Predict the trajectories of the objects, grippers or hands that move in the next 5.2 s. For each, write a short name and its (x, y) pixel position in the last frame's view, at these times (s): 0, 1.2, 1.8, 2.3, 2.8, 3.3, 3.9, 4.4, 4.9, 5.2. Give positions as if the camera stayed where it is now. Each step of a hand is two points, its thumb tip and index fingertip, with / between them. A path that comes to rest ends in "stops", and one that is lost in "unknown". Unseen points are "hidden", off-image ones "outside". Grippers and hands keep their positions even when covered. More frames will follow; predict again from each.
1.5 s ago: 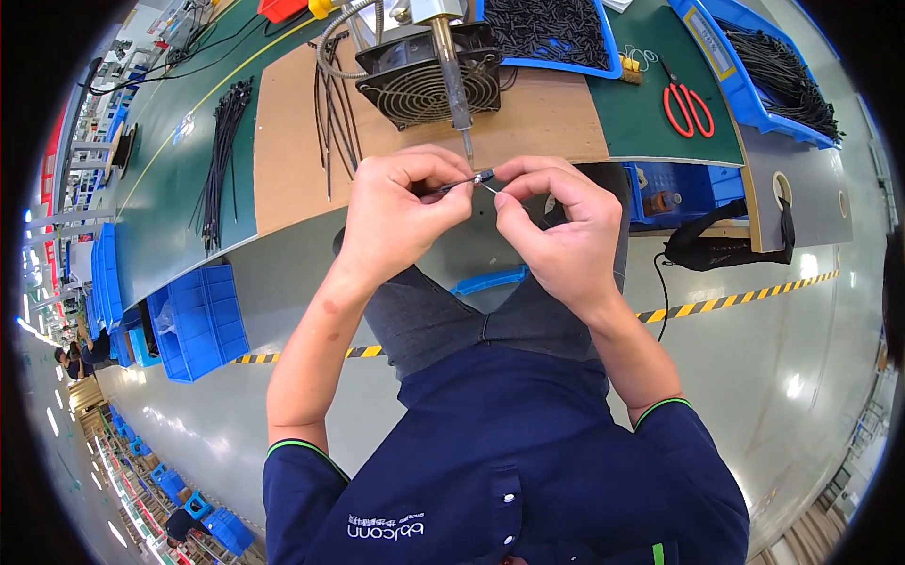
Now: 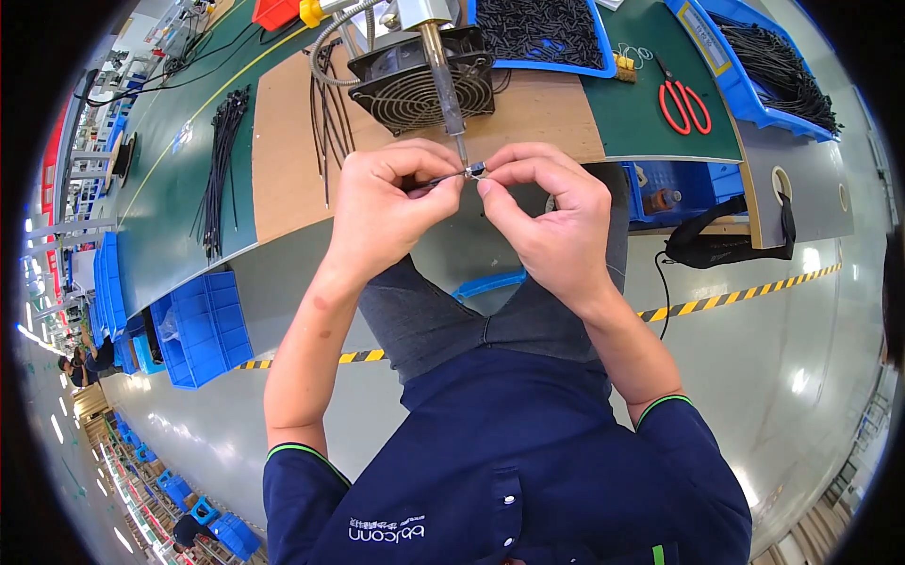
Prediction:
black cable with connector: (447, 178) (450, 230) (414, 245) hidden hidden hidden hidden hidden hidden hidden
black cable with connector: hidden hidden hidden hidden hidden (185, 20) (303, 238) (356, 255) (410, 268) (423, 261)
thin metal pin: (477, 178) hidden (490, 212) (499, 231) hidden hidden hidden hidden hidden hidden
left hand: (452, 185)/(451, 182) (458, 238)/(465, 235) (378, 256)/(384, 260) (240, 122)/(229, 120) (314, 46)/(300, 63) (156, 19)/(176, 18) (302, 250)/(319, 244) (355, 277)/(364, 269) (416, 274)/(424, 270) (430, 272)/(438, 272)
right hand: (488, 190)/(494, 185) (484, 237)/(479, 220) (482, 242)/(480, 234) (490, 257)/(489, 249) (497, 273)/(495, 228) (500, 262)/(496, 238) (613, 90)/(614, 89) (566, 10)/(573, 10) (558, 31)/(564, 27) (570, 26)/(579, 29)

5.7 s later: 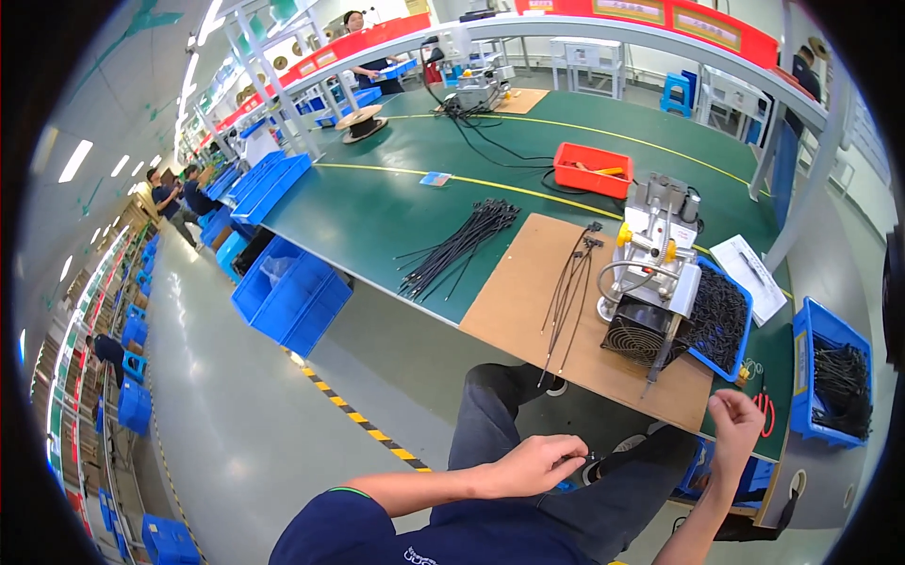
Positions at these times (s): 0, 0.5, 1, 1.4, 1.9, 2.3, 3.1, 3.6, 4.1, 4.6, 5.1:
black cable with connector: (585, 456) (609, 479) hidden hidden hidden hidden hidden hidden (599, 468) (610, 461) (613, 455)
left hand: (577, 466)/(576, 460) (599, 483)/(600, 475) (591, 496)/(591, 487) (590, 496)/(590, 488) (588, 504)/(586, 493) (601, 494)/(600, 481) (599, 479)/(598, 476) (604, 486)/(604, 483) (596, 469)/(594, 471) (605, 466)/(604, 469) (609, 463)/(607, 464)
right hand: (711, 401)/(715, 396) (681, 439)/(682, 437) (665, 446)/(664, 447) (668, 453)/(667, 449) (667, 460)/(664, 457) (661, 462)/(659, 459) (652, 463)/(649, 460) (656, 462)/(650, 460) (653, 462)/(649, 461) (639, 478)/(644, 474) (628, 468)/(635, 461)

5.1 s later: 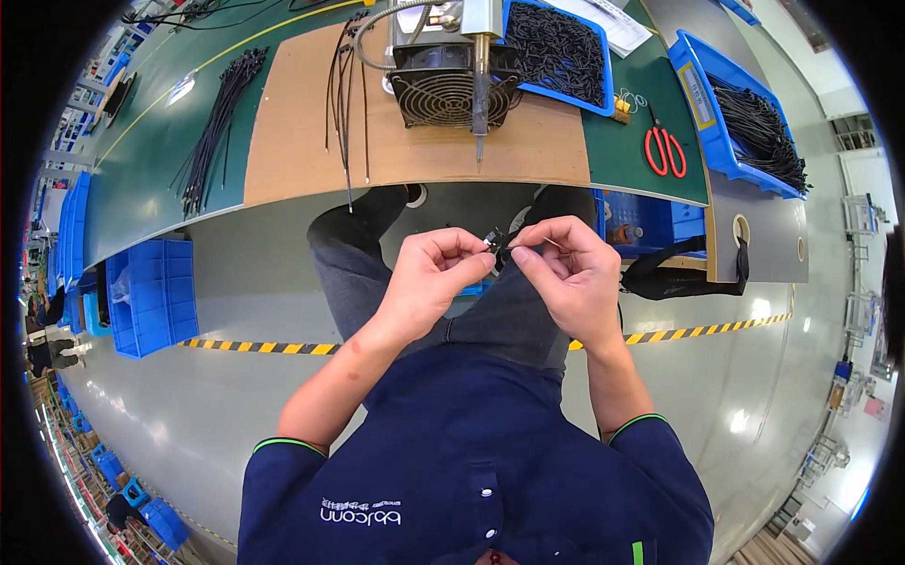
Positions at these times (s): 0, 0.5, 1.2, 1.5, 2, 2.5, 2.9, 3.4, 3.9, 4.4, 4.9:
black cable with connector: (488, 244) (486, 252) (484, 267) (481, 269) (479, 286) (474, 264) (463, 254) (465, 246) (470, 240) (470, 232) (478, 229)
thin metal pin: (515, 247) (539, 239) (528, 261) (531, 260) (524, 257) (516, 254) (510, 252) (510, 246) (512, 243) (514, 238) (517, 234)
left hand: (488, 258)/(486, 259) (484, 264)/(484, 264) (483, 274)/(484, 274) (487, 277)/(486, 277) (474, 300)/(468, 299) (474, 281)/(470, 273) (473, 261)/(469, 259) (470, 251)/(464, 248) (466, 246)/(461, 242) (475, 236)/(473, 225) (475, 235)/(473, 230)
right hand: (517, 254)/(521, 241) (508, 256)/(514, 242) (499, 276)/(504, 244) (500, 270)/(503, 256) (497, 283)/(489, 264) (498, 268)/(494, 252) (492, 260)/(491, 246) (490, 253)/(491, 240) (492, 250)/(493, 235) (494, 248)/(497, 231) (496, 241)/(499, 225)

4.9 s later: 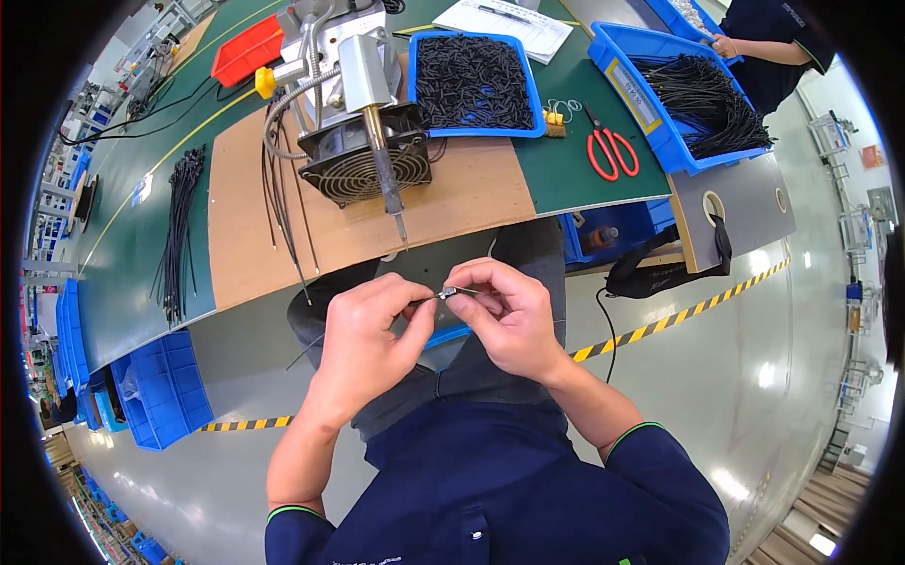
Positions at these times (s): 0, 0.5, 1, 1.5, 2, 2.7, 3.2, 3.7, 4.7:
black cable with connector: (427, 298) (423, 297) (417, 296) (400, 270) (398, 261) (396, 254) (397, 253) (398, 252) (408, 276)
thin metal pin: (468, 291) (465, 292) (459, 287) (439, 268) (421, 264) (417, 255) (414, 253) (415, 254) hidden
left hand: (425, 306)/(422, 301) (423, 306)/(427, 301) (418, 304)/(424, 299) (400, 277)/(401, 270) (398, 270)/(398, 262) (394, 262)/(395, 252) (391, 262)/(394, 256) (393, 260)/(394, 250) (400, 283)/(402, 274)
right hand: (449, 303)/(448, 288) (445, 301)/(445, 285) (444, 301)/(443, 282) (450, 283)/(451, 283) (433, 275)/(438, 270) (429, 265)/(435, 260) (427, 262)/(429, 256) (427, 265)/(432, 261) (436, 286)/(442, 282)

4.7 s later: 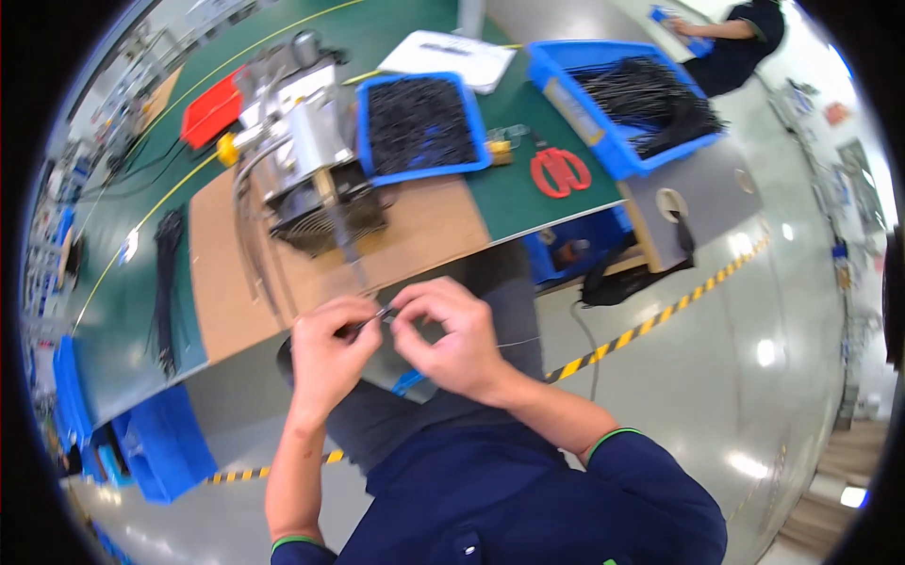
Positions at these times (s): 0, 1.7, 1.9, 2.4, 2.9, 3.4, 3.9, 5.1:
black cable with connector: (373, 319) (415, 380) (419, 373) (401, 396) (428, 387) (423, 398) (408, 392) hidden
left hand: (368, 326)/(369, 318) (401, 405)/(408, 415) (402, 391)/(405, 396) (394, 400)/(394, 412) (414, 400)/(411, 411) (407, 407)/(409, 419) (373, 413)/(377, 422) (221, 183)/(220, 175)
right hand: (399, 326)/(403, 321) (425, 385)/(429, 381) (434, 375)/(437, 374) (508, 319)/(511, 309) (440, 384)/(446, 388) (434, 401)/(445, 399) (433, 380)/(440, 382) (450, 355)/(444, 361)

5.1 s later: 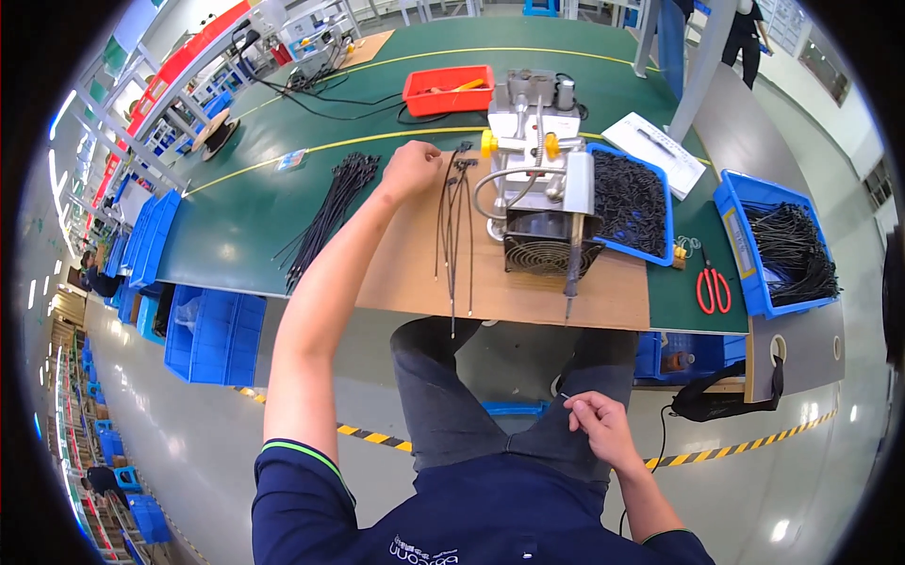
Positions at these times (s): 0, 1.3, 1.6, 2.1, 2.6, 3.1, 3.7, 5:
black cable with connector: (440, 215) (362, 301) (407, 306) (476, 355) (526, 363) (529, 364) (539, 367) (540, 377)
thin metal pin: (564, 395) (638, 221) (648, 237) (599, 337) (565, 344) (549, 353) (571, 349) (568, 371)
left hand: (438, 161)/(437, 153) (361, 219)/(366, 227) (414, 312)/(419, 315) (493, 367)/(486, 373) (539, 377)/(541, 372) (540, 383)/(542, 376) (547, 384)/(548, 381) (538, 383)/(536, 378)
right hand: (575, 405)/(566, 408) (643, 227)/(644, 228) (648, 252)/(650, 250) (603, 349)/(602, 343) (574, 363)/(572, 356) (560, 370)/(558, 363) (564, 374)/(566, 365) (560, 383)/(562, 372)

